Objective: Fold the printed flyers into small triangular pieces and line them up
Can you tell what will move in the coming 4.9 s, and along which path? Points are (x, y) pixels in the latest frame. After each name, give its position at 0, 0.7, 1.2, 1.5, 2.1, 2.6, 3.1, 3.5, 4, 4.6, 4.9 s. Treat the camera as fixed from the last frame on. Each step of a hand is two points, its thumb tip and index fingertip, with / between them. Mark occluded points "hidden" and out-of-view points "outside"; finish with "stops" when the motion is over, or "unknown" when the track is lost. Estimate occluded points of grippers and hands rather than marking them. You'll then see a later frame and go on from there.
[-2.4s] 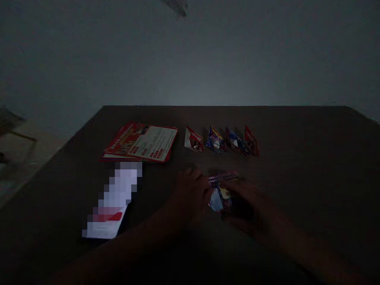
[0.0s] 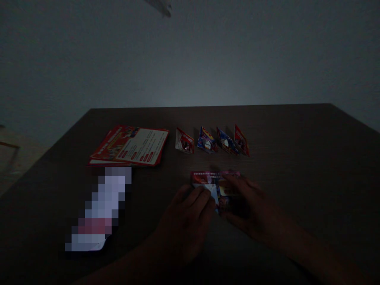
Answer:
left hand: (209, 215)/(217, 204) (209, 215)/(217, 204) (210, 215)/(218, 203) (210, 214)/(217, 204) (211, 216)/(217, 204) (211, 216)/(217, 203) (211, 216)/(218, 204) (211, 216)/(218, 203) (213, 228)/(218, 214) (210, 222)/(217, 207) (210, 222)/(218, 206)
right hand: (229, 211)/(223, 178) (240, 192)/(235, 173) (233, 189)/(226, 176) (235, 192)/(229, 178) (222, 198)/(212, 186) (231, 203)/(221, 194) (223, 212)/(215, 183) (223, 210)/(216, 179) (223, 211)/(216, 180) (222, 212)/(216, 181) (223, 211)/(215, 183)

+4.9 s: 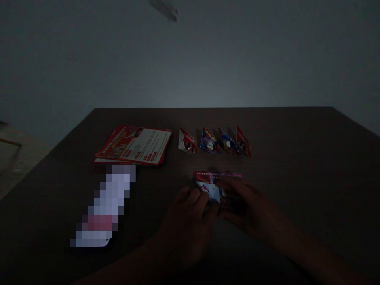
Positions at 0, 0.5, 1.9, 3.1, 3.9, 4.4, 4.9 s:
blue and purple printed flyer: (217, 192) (218, 192) (217, 192) (224, 193) (224, 191) (224, 186) (233, 202)
left hand: (213, 220)/(221, 205) (211, 225)/(220, 212) (205, 215)/(211, 201) (217, 231)/(225, 205) (219, 223)/(222, 202) (223, 223)/(223, 198) (205, 203)/(207, 176)
right hand: (225, 210)/(218, 183) (224, 209)/(220, 180) (226, 210)/(219, 181) (243, 186)/(239, 168) (241, 184)/(240, 166) (236, 195)/(235, 168) (259, 214)/(248, 208)

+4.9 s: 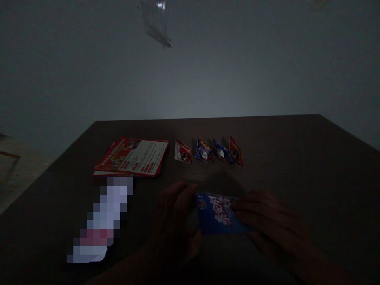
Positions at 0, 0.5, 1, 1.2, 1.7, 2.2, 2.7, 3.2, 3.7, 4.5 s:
blue and purple printed flyer: (222, 214) (213, 218) (212, 212) (211, 208) (207, 203) (210, 200) (207, 197) stops
left hand: (198, 215)/(197, 189) (197, 219)/(210, 218) (191, 228)/(202, 216) (194, 226)/(201, 216) (198, 217)/(202, 214) (196, 211)/(195, 207) (197, 207)/(193, 208) (198, 207)/(193, 207) (207, 208)/(193, 206) (208, 210)/(193, 205)
right hand: (245, 225)/(235, 219) (237, 224)/(223, 216) (233, 223)/(223, 215) (233, 219)/(224, 213) (228, 213)/(224, 214) (226, 210)/(223, 210) (223, 205)/(227, 210) (222, 205)/(229, 211) (223, 205)/(228, 211) (215, 208)/(229, 212)

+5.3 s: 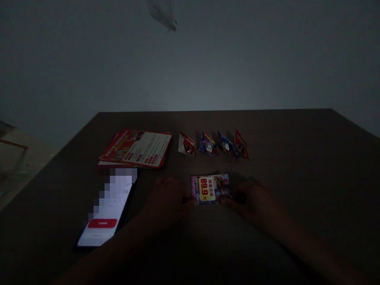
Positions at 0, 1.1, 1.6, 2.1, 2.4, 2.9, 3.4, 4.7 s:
blue and purple printed flyer: (210, 188) (212, 189) (213, 190) (215, 192) (218, 190) (226, 182) (221, 187) (216, 204)
left hand: (194, 200)/(189, 203) (212, 219)/(218, 206) (212, 220)/(219, 206) (215, 222)/(221, 207) (214, 220)/(223, 203) (206, 209)/(191, 172) (211, 207)/(199, 175) (220, 225)/(226, 226)
right hand: (223, 198)/(235, 205) (239, 197)/(239, 200) (233, 192)/(229, 185) (234, 187)/(236, 175) (235, 189)/(238, 175) (245, 184)/(244, 171) (241, 189)/(239, 175) (230, 206)/(224, 201)

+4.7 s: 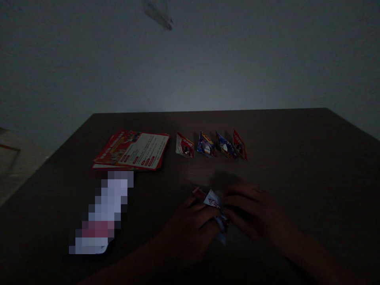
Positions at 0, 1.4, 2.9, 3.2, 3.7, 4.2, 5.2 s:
blue and purple printed flyer: (214, 208) (217, 201) (219, 203) stops
left hand: (218, 230)/(224, 231) (213, 217)/(214, 218) (213, 205)/(208, 207) (212, 205)/(206, 208) (209, 202)/(205, 206) stops
right hand: (229, 211)/(223, 205) (233, 214)/(229, 213) (235, 223)/(230, 218) (236, 225)/(230, 218) (232, 228)/(218, 209) (230, 228)/(216, 196) (231, 229)/(215, 193)

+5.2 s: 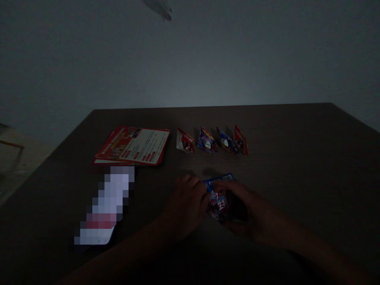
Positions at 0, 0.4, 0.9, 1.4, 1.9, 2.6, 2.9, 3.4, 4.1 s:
left hand: (208, 194)/(205, 199) (208, 194)/(205, 199) (208, 195)/(205, 198) (208, 195)/(205, 199) (207, 194)/(205, 196) (217, 221)/(220, 217) (214, 224)/(222, 207) (215, 220)/(222, 201) (214, 219)/(221, 202)
right hand: (231, 222)/(216, 187) (229, 222)/(214, 187) (231, 223)/(216, 186) (230, 222)/(215, 186) (230, 223)/(215, 184) (230, 212)/(221, 179) (229, 213)/(220, 181) (229, 213)/(219, 181) (229, 212)/(221, 179)

